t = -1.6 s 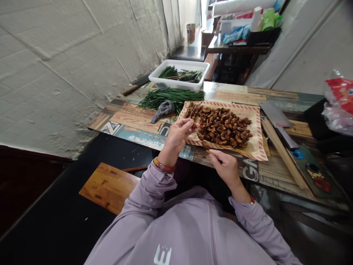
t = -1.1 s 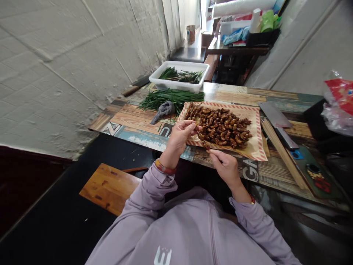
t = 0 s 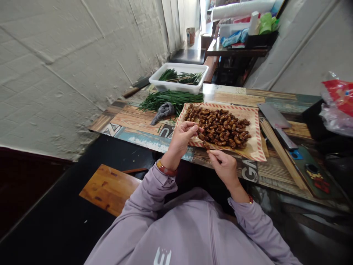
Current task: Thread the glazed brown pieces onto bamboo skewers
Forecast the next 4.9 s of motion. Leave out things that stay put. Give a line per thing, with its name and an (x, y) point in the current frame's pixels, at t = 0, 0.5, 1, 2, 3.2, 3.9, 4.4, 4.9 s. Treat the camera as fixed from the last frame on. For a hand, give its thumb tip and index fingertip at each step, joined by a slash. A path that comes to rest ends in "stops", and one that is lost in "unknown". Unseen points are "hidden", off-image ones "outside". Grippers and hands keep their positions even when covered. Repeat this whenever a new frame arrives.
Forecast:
glazed brown piece: (199, 130) (205, 133) (209, 135) (210, 134) (204, 128) (207, 128) stops
left hand: (200, 126)/(197, 126) (206, 129)/(205, 126) (212, 131)/(208, 134) (211, 131)/(211, 131) (204, 124)/(205, 122) (206, 124)/(208, 122) stops

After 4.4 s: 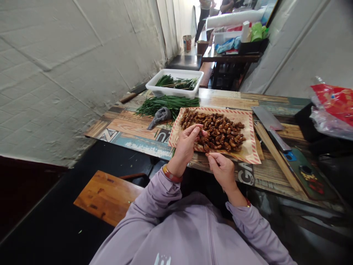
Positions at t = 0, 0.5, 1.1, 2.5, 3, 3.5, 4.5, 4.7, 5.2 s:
glazed brown piece: (201, 132) (202, 133) (203, 134) (201, 134) (205, 137) (206, 138) (204, 133) (204, 134) (199, 132)
left hand: (200, 127)/(203, 127) (201, 128)/(204, 128) (202, 129)/(205, 128) (200, 131)/(198, 129) (205, 136)/(201, 131) (205, 136)/(200, 129) (202, 127)/(205, 127) (204, 128)/(206, 128) (196, 124)/(201, 124)

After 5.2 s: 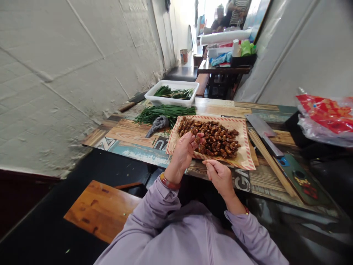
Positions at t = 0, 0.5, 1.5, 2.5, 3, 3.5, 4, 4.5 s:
bamboo skewer with glazed pieces: (201, 155) (199, 156) (201, 148) (180, 139) (177, 139) (179, 137) (178, 136) (176, 135)
left hand: (193, 133)/(198, 133) (190, 132)/(195, 132) (165, 139)/(165, 134) (169, 143)/(170, 136) (167, 144)/(167, 135) (169, 147)/(169, 137) (167, 146)/(166, 137) (163, 146)/(163, 137)
right hand: (207, 164)/(202, 164) (207, 166)/(203, 164) (201, 149)/(200, 151) (177, 142)/(178, 140) (178, 146)/(175, 140) (179, 142)/(176, 140) (179, 143)/(177, 141) (173, 146)/(173, 144)

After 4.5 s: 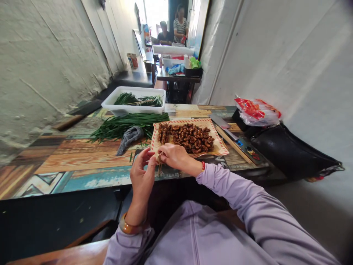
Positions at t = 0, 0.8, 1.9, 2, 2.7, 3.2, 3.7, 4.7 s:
left hand: (154, 158)/(150, 148) (180, 143)/(179, 137) (173, 134)/(174, 132) (174, 133)/(175, 131) (171, 128)/(175, 124) (172, 130)/(173, 126) (175, 130)/(176, 127) (174, 136)/(176, 133)
right hand: (161, 155)/(160, 154) (225, 141)/(220, 139) (230, 143)/(226, 141) (230, 144)/(226, 141) (230, 144)/(226, 142) (229, 144)/(225, 141) (229, 144)/(225, 142) (232, 144)/(228, 142)

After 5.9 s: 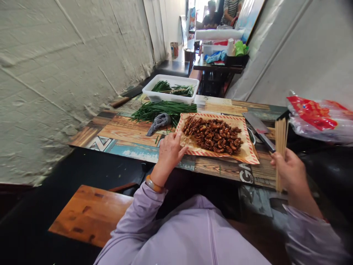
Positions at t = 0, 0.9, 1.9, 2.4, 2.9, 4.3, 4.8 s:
bundle of bamboo skewers: (275, 147) (266, 157) (233, 159) (232, 160) (276, 152) (271, 157) (271, 157)
left hand: (187, 147)/(182, 132) (187, 144)/(185, 134) (229, 151)/(224, 155) (221, 148)/(218, 153) (191, 132)/(190, 134) (187, 143)/(183, 143) (184, 139)/(183, 143)

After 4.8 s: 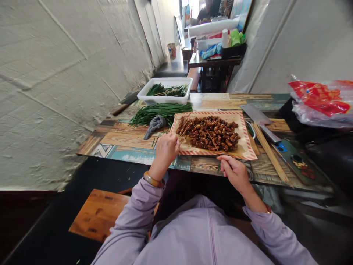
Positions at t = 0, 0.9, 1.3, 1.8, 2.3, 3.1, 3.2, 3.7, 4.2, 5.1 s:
left hand: (177, 140)/(177, 144) (170, 143)/(170, 148) (173, 139)/(169, 143) (187, 116)/(186, 116) (189, 114)/(187, 115) (188, 134)/(194, 126) (188, 134)/(194, 127) (194, 129)/(196, 125) (206, 121)/(204, 120) (192, 133)/(192, 133)

